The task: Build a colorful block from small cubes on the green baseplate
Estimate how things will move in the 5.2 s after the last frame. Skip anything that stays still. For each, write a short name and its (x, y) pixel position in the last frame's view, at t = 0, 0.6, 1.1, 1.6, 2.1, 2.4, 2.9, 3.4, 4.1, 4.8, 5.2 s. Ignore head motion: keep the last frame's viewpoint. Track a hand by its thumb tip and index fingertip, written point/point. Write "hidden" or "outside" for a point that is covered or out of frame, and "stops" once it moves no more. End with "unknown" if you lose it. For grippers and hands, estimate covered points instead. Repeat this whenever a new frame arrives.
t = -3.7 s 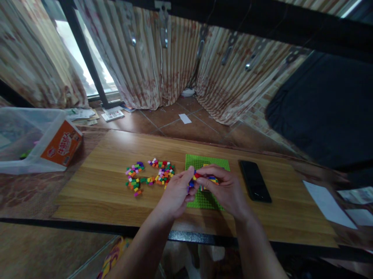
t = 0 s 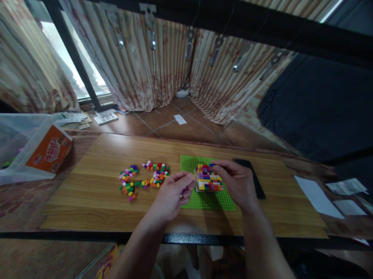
handful of colorful cubes: (184, 190) hidden hidden hidden (184, 188) (185, 188) (183, 187) (182, 186) (177, 183) (175, 179) (175, 180)
small blue cube: (211, 166) (204, 169) (204, 168) (204, 169) hidden hidden hidden hidden hidden hidden hidden
small yellow cube: hidden hidden hidden hidden (192, 177) (203, 169) (210, 166) (208, 166) hidden hidden hidden
left hand: (198, 178)/(191, 185) (197, 177)/(190, 184) (198, 177)/(190, 185) (198, 177)/(190, 185) (196, 174)/(191, 182) (194, 172)/(195, 181) (193, 172)/(194, 178) (193, 172)/(194, 177) (178, 168)/(185, 168) (172, 165)/(179, 160) (173, 166)/(180, 165)
right hand: (212, 168)/(209, 166) (208, 168)/(206, 168) (206, 168)/(206, 164) (206, 167)/(204, 166) (193, 180)/(191, 177) (205, 170)/(203, 171) (211, 165)/(209, 166) (209, 166)/(207, 167) (213, 164)/(211, 162) (183, 184)/(182, 180) (191, 176)/(188, 176)

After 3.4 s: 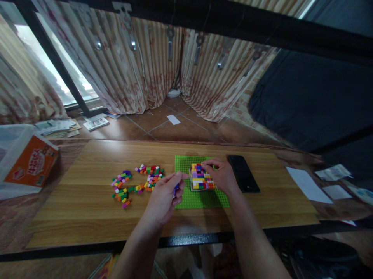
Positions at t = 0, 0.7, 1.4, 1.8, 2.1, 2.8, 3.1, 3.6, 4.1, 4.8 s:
handful of colorful cubes: (176, 188) (171, 186) (169, 181) (168, 183) (174, 185) hidden hidden hidden hidden hidden
small pink cube: hidden hidden hidden (183, 174) (185, 173) (184, 179) (201, 165) (204, 167) (202, 167) hidden
left hand: (185, 173)/(187, 177) (171, 170)/(178, 170) (164, 167)/(171, 162) (166, 169)/(173, 167) (179, 169)/(181, 175) (183, 173)/(180, 185) (182, 172)/(180, 180) stops
right hand: (203, 165)/(201, 166) (206, 163)/(205, 160) (176, 186)/(176, 182) (184, 177)/(181, 178) (188, 176)/(185, 177) (185, 180)/(179, 180) (204, 168)/(198, 165) (206, 167)/(204, 167) (201, 167)/(202, 165) (204, 165)/(204, 161)

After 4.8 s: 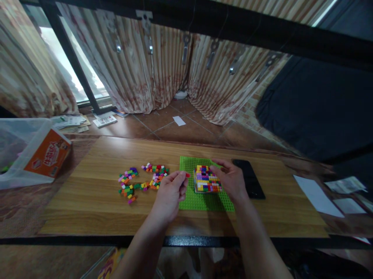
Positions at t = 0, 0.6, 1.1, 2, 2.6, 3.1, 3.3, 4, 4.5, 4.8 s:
small red cube: (188, 176) (192, 177) (215, 168) (210, 169) (209, 168) (208, 168) (208, 168) hidden hidden hidden
left hand: (190, 173)/(187, 180) (193, 175)/(189, 186) (192, 175)/(191, 183) (192, 174)/(190, 183) (193, 175)/(190, 184) (194, 175)/(190, 184) (193, 174)/(191, 183) (193, 173)/(192, 184) (193, 172)/(192, 186) (193, 171)/(192, 188)
right hand: (209, 167)/(210, 163) (192, 179)/(190, 180) (214, 168)/(214, 166) (214, 167)/(209, 167) (212, 167)/(206, 162) (210, 165)/(207, 161) (210, 166)/(207, 161) (201, 172)/(194, 171) (193, 177)/(188, 178) (193, 180)/(194, 180)

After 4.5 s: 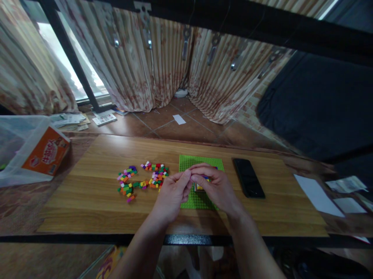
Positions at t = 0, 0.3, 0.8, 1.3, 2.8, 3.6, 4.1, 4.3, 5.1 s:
small magenta cube: (191, 174) (193, 177) (213, 169) (209, 169) hidden hidden hidden hidden hidden
small pink cube: hidden hidden hidden hidden (196, 177) (223, 166) (214, 163) (211, 164) (209, 166)
left hand: (193, 171)/(191, 185) (192, 169)/(191, 186) (190, 167)/(193, 181) (176, 164)/(185, 172) (168, 165)/(177, 163) (168, 164)/(177, 163) (169, 164)/(178, 164) stops
right hand: (192, 176)/(188, 176) (193, 179)/(193, 178) (214, 170)/(214, 170) (209, 169)/(210, 168) (199, 180)/(197, 176) (221, 168)/(221, 167) (216, 164)/(214, 164) (212, 165)/(211, 164) (209, 167)/(208, 165)

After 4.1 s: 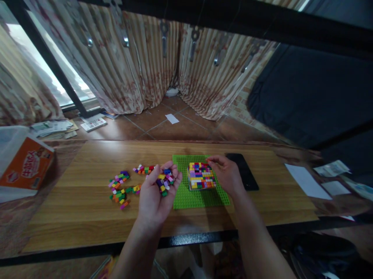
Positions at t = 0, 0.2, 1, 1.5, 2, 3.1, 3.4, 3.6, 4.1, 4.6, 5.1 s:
handful of colorful cubes: (165, 181) (165, 180) (167, 181) (169, 180) (171, 183) (174, 186) stops
small magenta cube: hidden hidden hidden hidden (179, 177) (205, 165) (212, 164) (206, 166) (205, 166) (204, 165) hidden
left hand: (160, 167)/(169, 165) (161, 167)/(169, 166) (161, 166)/(171, 165) (160, 165)/(173, 163) (167, 167)/(177, 165) (182, 171)/(182, 177) stops
right hand: (209, 161)/(207, 161) (205, 163)/(204, 162) (203, 165)/(202, 163) (198, 168)/(196, 166) (181, 178)/(176, 176) (205, 166)/(204, 163) (212, 165)/(211, 165) (207, 167)/(205, 166) (203, 168)/(205, 164) (205, 161)/(203, 163) (202, 163)/(201, 165)

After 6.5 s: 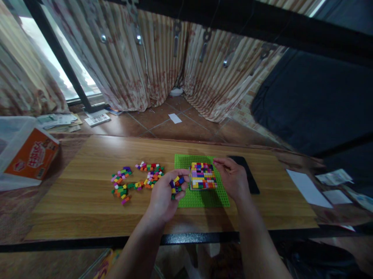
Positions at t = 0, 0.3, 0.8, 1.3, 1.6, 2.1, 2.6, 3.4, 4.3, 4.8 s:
small pink cube: (214, 161) (209, 164) (207, 164) (207, 165) (207, 165) hidden hidden hidden hidden hidden
small blue cube: hidden hidden hidden hidden hidden hidden hidden hidden (192, 180) (214, 166)
right hand: (216, 162)/(212, 162) (212, 164)/(206, 163) (211, 164)/(204, 164) (208, 164)/(205, 163) (208, 164)/(205, 164) (211, 162)/(207, 161) (183, 183)/(178, 182) (183, 186)/(184, 188) (191, 181)/(186, 179) (217, 166)/(215, 164)

